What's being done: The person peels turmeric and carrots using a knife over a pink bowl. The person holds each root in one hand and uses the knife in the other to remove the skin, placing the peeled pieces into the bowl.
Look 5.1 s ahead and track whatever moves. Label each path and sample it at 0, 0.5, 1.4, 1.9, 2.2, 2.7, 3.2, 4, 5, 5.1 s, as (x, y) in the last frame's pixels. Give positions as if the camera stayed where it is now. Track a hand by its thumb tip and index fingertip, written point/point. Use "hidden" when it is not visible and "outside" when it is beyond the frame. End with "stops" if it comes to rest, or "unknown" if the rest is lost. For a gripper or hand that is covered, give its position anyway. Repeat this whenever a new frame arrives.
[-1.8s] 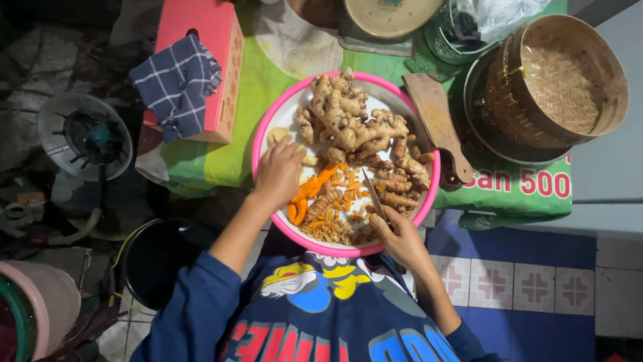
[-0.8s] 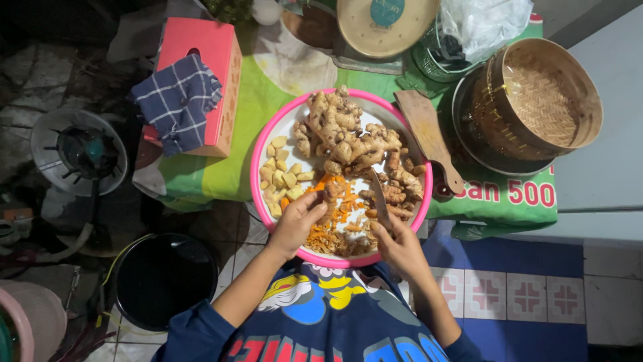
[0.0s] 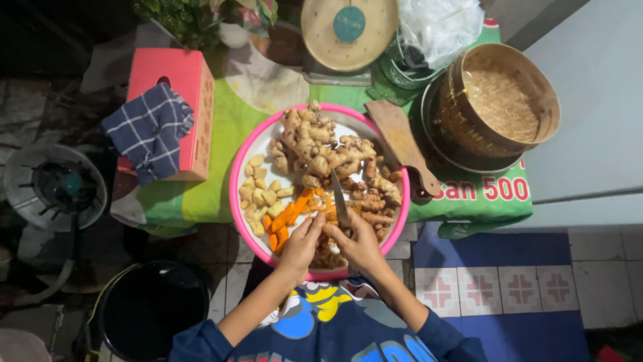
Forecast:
small kitchen knife: (340, 200) (333, 211) (353, 201) (367, 195) (338, 203) (322, 207) (324, 203) (332, 210) (320, 209) (321, 208)
left hand: (319, 218)/(330, 223) (312, 213)/(326, 219) (328, 217)/(330, 208) (322, 207)/(325, 197) (321, 208)/(322, 193) (317, 214)/(321, 197) (315, 211)/(320, 198) (321, 217)/(325, 202) (315, 217)/(320, 198) (317, 217)/(320, 200)
right hand: (326, 226)/(329, 216) (327, 225)/(337, 220) (338, 226)/(343, 212) (369, 215)/(366, 188) (348, 230)/(348, 202) (336, 235)/(334, 206) (337, 233)/(334, 206) (339, 233)/(335, 209) (333, 240)/(332, 208) (334, 239)/(332, 210)

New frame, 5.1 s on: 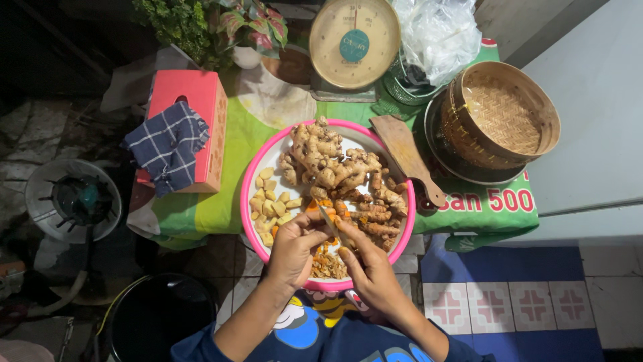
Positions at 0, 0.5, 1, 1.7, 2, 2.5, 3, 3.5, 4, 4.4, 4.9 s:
small kitchen knife: (330, 222) (330, 219) (338, 209) (342, 230) (327, 216) (324, 221) (327, 220) (337, 213) (321, 231) (324, 220) (329, 229)
left hand: (326, 231)/(328, 215) (326, 231)/(328, 219) (329, 235)/(333, 219) (319, 231)/(319, 216) (320, 234)/(320, 215) (324, 237)/(324, 224) (329, 241)/(330, 228) (321, 232)/(324, 217) stops
right hand: (342, 252)/(340, 224) (342, 247)/(340, 220) (350, 235)/(343, 223) (349, 239)/(346, 230) (341, 247)/(339, 221) (336, 247)/(335, 226) (340, 246)/(339, 228) (350, 239)/(343, 223) (333, 255)/(330, 227) stops

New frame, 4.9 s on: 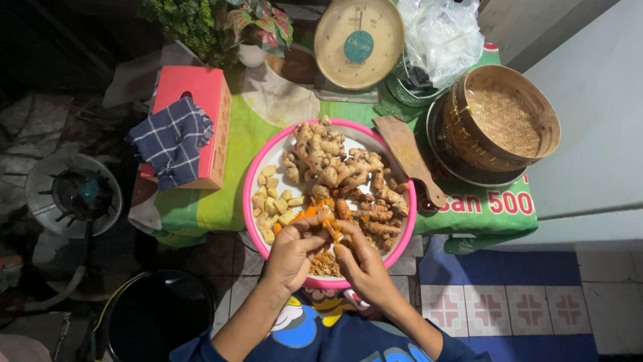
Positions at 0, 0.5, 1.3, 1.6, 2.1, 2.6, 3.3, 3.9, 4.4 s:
left hand: (322, 234)/(325, 219) (331, 241)/(335, 224) (316, 234)/(319, 219) (319, 234)/(321, 222) (325, 235)/(326, 223) (331, 240)/(334, 229) (316, 233)/(317, 221) (321, 236)/(322, 226) (325, 235)/(326, 226)
right hand: (337, 249)/(334, 226) (344, 236)/(340, 229) (334, 253)/(332, 226) (334, 246)/(333, 228) (337, 245)/(334, 224) (340, 243)/(337, 228) (335, 253)/(334, 226) (337, 248)/(335, 228) (340, 249)/(336, 228)

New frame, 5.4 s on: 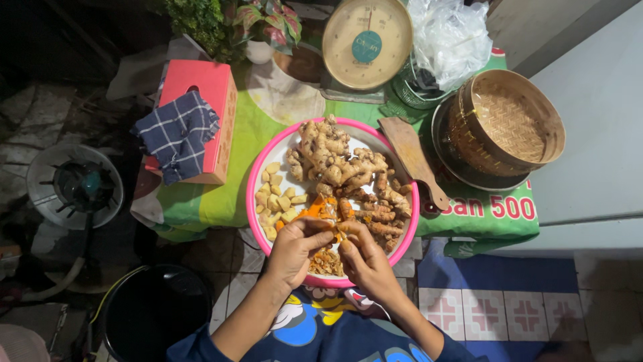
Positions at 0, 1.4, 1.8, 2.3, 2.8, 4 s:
small kitchen knife: (336, 226) (357, 217) (362, 215) (358, 221) (340, 235) (332, 237)
slender turmeric root: (338, 236) (296, 204) (277, 186) (276, 191) stops
thick ridged turmeric piece: (346, 210) (346, 210) (346, 210) (340, 212) (316, 208) (322, 218)
left hand: (326, 235)/(324, 225) (289, 217)/(291, 200) (290, 209)/(290, 195) (350, 230)/(347, 212) (318, 223)/(312, 191) (318, 239)/(317, 197)
right hand: (344, 243)/(339, 228) (355, 241)/(345, 237) (360, 240)/(354, 244) (362, 245)/(364, 235) (354, 255)/(351, 228) (342, 256)/(345, 231)

